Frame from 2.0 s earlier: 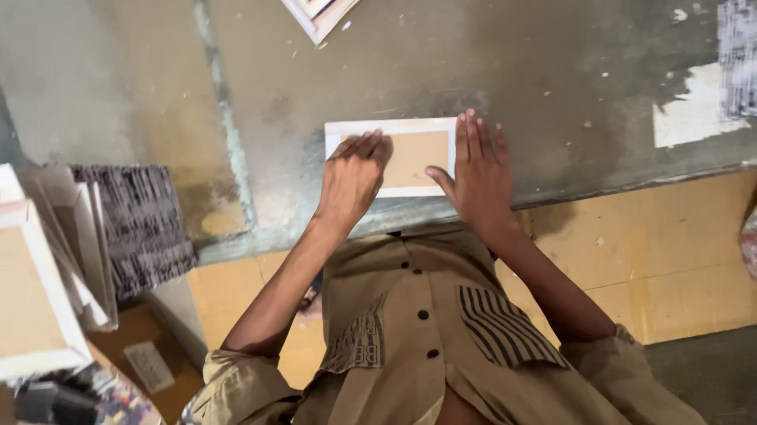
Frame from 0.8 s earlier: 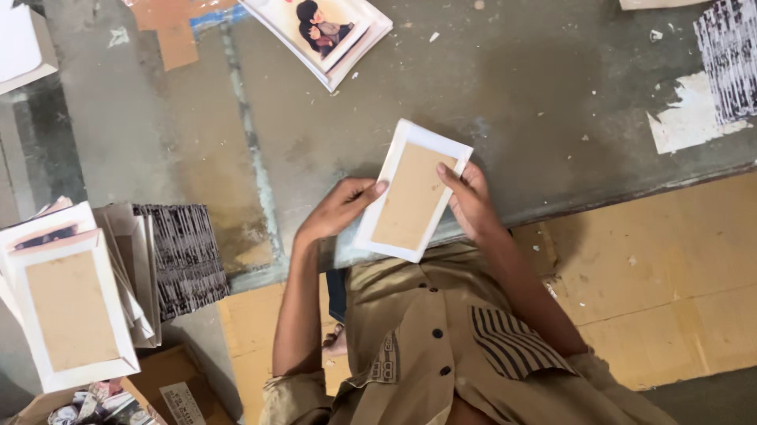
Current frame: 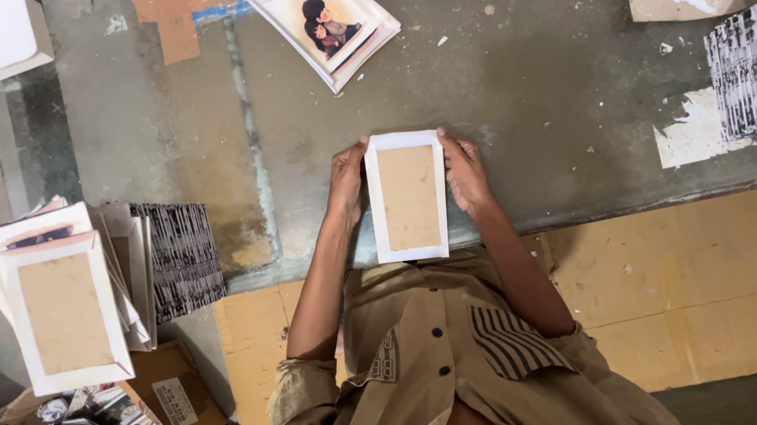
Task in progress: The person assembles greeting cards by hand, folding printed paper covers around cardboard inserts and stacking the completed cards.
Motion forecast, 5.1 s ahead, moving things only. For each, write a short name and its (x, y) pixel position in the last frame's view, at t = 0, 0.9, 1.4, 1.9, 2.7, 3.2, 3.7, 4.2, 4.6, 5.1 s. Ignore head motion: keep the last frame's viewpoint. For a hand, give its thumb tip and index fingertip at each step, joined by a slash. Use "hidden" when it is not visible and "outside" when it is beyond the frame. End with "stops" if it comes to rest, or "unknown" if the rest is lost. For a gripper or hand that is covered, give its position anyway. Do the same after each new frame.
illustrated card with cardboard insert: (408, 196) (408, 209) (401, 215) (405, 225) (404, 219) (397, 219) (401, 220) (397, 225) (444, 166) (406, 178)
left hand: (365, 136)/(378, 158) (367, 173)/(380, 159) (367, 173)/(374, 162) (390, 198)/(391, 172) (375, 83)/(346, 50) (424, 119)/(413, 74) (457, 135)/(455, 108) (433, 162)/(410, 168) (395, 217)/(400, 192) (352, 176)/(376, 163)
right hand: (440, 132)/(429, 145) (432, 159)/(421, 157) (424, 174)/(422, 168) (400, 218)/(398, 163) (400, 213)/(407, 172) (393, 212)/(441, 149) (397, 215)/(447, 152) (400, 236)/(462, 172) (482, 152)/(474, 133) (457, 144)/(433, 143)

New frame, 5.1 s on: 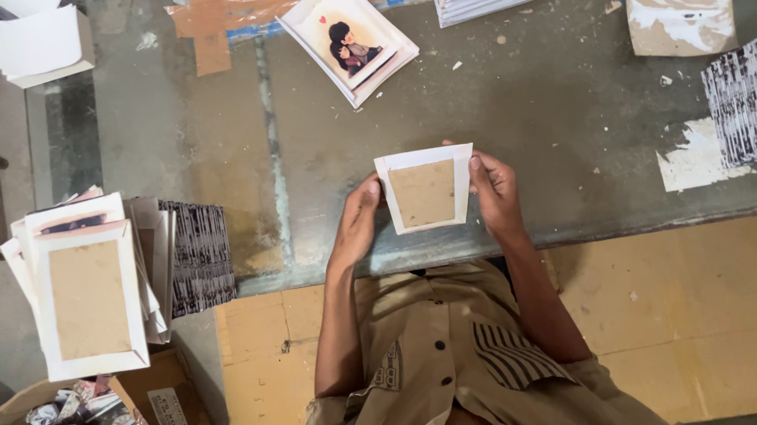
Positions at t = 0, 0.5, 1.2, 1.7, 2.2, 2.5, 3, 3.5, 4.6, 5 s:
illustrated card with cardboard insert: (423, 191) (425, 197) (427, 226) (428, 224) (424, 223) (420, 228) (418, 223) (414, 232) (411, 222) (411, 241)
left hand: (373, 186)/(395, 175) (381, 177)/(393, 180) (391, 192)/(393, 185) (392, 188)/(397, 182) (406, 204)/(400, 168) (405, 207)/(407, 185) (393, 180)/(397, 169) (429, 155)/(414, 131) (433, 193)/(411, 181) (411, 210)/(392, 203)
right hand: (474, 161)/(450, 160) (474, 157)/(457, 171) (445, 185)/(438, 179) (440, 183)/(436, 171) (438, 184)/(440, 179) (421, 227)/(420, 178) (416, 227)/(416, 189) (414, 230)/(422, 196) (412, 265)/(463, 211) (425, 263)/(471, 217)

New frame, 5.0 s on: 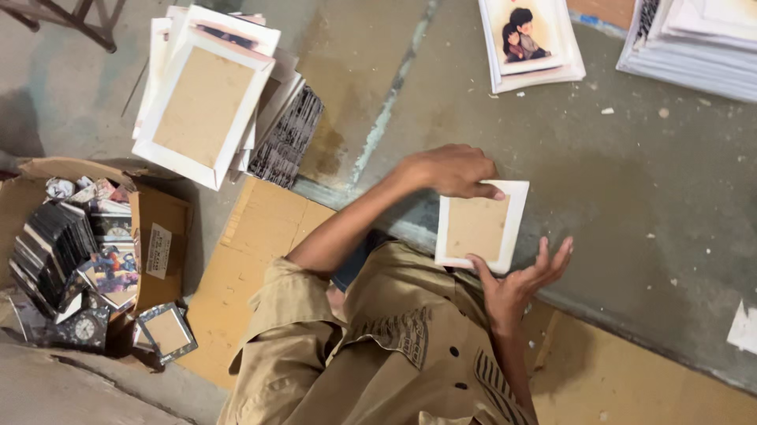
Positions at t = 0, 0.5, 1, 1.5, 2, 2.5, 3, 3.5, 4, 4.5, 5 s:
illustrated card with cardboard insert: (479, 227) (205, 95) (227, 89) stops
illustrated card with cardboard insert: (524, 27) (524, 27) (524, 27) (524, 27) (524, 27) (554, 23) (588, 5) (555, 139) (511, 229) (513, 211) (509, 202)
left hand: (503, 199)/(483, 185) (240, 192)/(203, 135) (423, 176)/(433, 96) (519, 164)/(531, 118) (482, 82)/(516, 65) (506, 70)/(511, 69) (553, 32)/(564, 19) (536, 49)/(546, 46) (476, 223)/(512, 214) (479, 183)/(516, 172) (487, 180)/(516, 167)
right hand: (474, 253)/(549, 237) (609, 234)/(675, 229) outside outside outside (497, 135)/(523, 100) (478, 121)/(507, 93) (541, 203)/(561, 162) (522, 233)/(524, 221) (535, 205)/(542, 187) (519, 201)/(527, 174)

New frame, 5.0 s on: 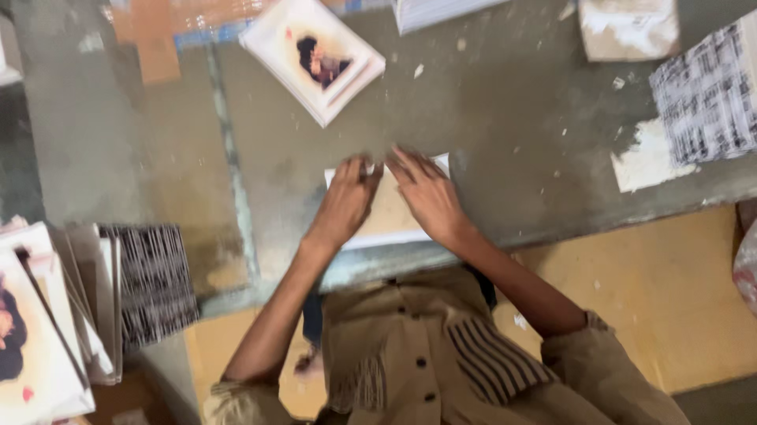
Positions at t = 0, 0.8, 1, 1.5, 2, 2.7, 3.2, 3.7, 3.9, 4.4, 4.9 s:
illustrated card with cardboard insert: (389, 203) (385, 205) (391, 200) (404, 199) (399, 173) (382, 256) (399, 242) (390, 192) (390, 190) (393, 204) (391, 223)
left hand: (364, 191)/(379, 165) (372, 195)/(363, 155) (371, 195)/(354, 159) (359, 179)/(352, 141) (357, 203)/(357, 209) (383, 249)/(407, 214) (380, 243)/(389, 228) (374, 186)/(379, 161) (376, 196)/(383, 165) (332, 213)/(312, 188) (374, 184)/(356, 201)
right hand: (406, 186)/(396, 160) (378, 212)/(402, 154) (391, 204)/(411, 153) (388, 224)/(439, 149) (412, 209)/(451, 166) (424, 236)/(416, 219) (421, 224)/(415, 200) (412, 177)/(398, 157) (404, 192)/(393, 161) (424, 198)/(463, 148) (395, 239)/(448, 165)

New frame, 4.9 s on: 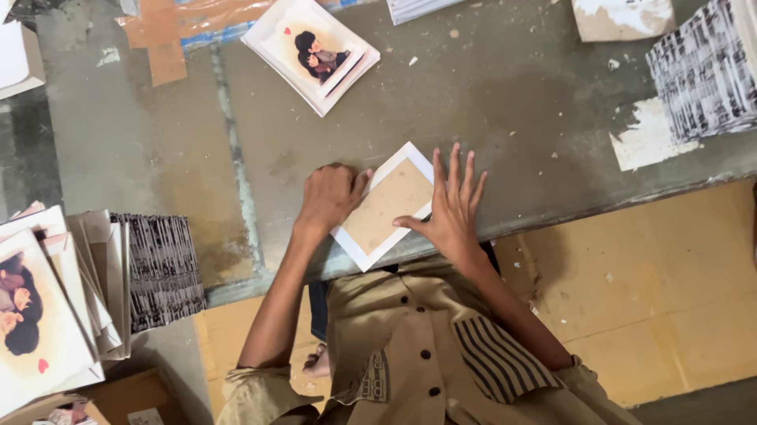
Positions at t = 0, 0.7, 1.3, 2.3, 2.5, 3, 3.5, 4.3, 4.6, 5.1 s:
illustrated card with cardboard insert: (384, 207) (391, 175) (391, 189) (388, 188) (387, 189) (348, 158) (387, 186) (391, 195) (391, 192) (390, 199)
left hand: (369, 173)/(352, 190) (371, 184)/(374, 168) (367, 202)/(346, 158) (363, 205)/(339, 166) (363, 205)/(338, 167) (329, 186)/(287, 159) (359, 188)/(364, 173) (348, 141)/(362, 150) (360, 144)/(364, 142) (354, 159)/(362, 151)
right hand: (391, 227)/(442, 152) (428, 200)/(462, 158) (424, 213)/(446, 146) (423, 211)/(443, 145) (424, 211)/(441, 144) (410, 221)/(411, 185) (420, 162)/(413, 140) (421, 130)/(407, 143) (414, 133)/(405, 138) (415, 151)/(407, 139)

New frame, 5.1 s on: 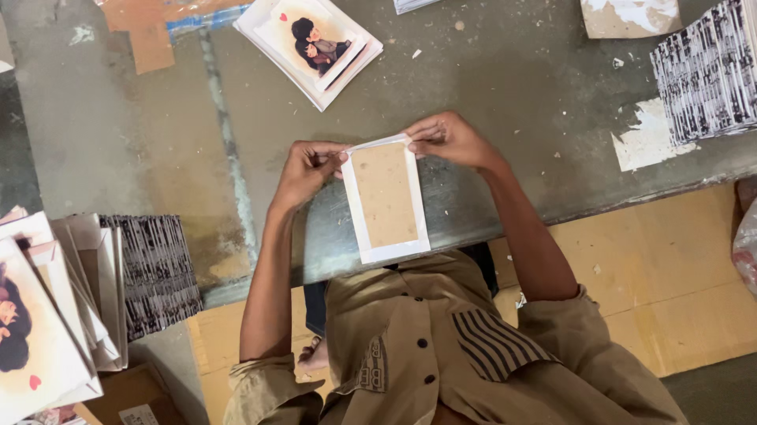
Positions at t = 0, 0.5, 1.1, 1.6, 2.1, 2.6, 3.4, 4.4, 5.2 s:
illustrated card with cardboard insert: (386, 198) (386, 201) (384, 206) (383, 203) (381, 211) (375, 211) (410, 160) (385, 207) (382, 223)
left hand: (348, 158)/(356, 149) (366, 173)/(359, 134) (362, 178)/(364, 152) (345, 125)/(355, 129) (399, 129)/(388, 88) (436, 137)/(438, 113) (361, 212)/(365, 170) (337, 178)/(350, 181) (336, 189)/(347, 177)
right hand: (410, 150)/(402, 138) (405, 152)/(403, 143) (385, 194)/(377, 150) (382, 192)/(377, 156) (375, 213)/(400, 151) (367, 209)/(424, 151) (451, 169)/(445, 145) (423, 161)/(415, 169) (396, 178)/(396, 168)

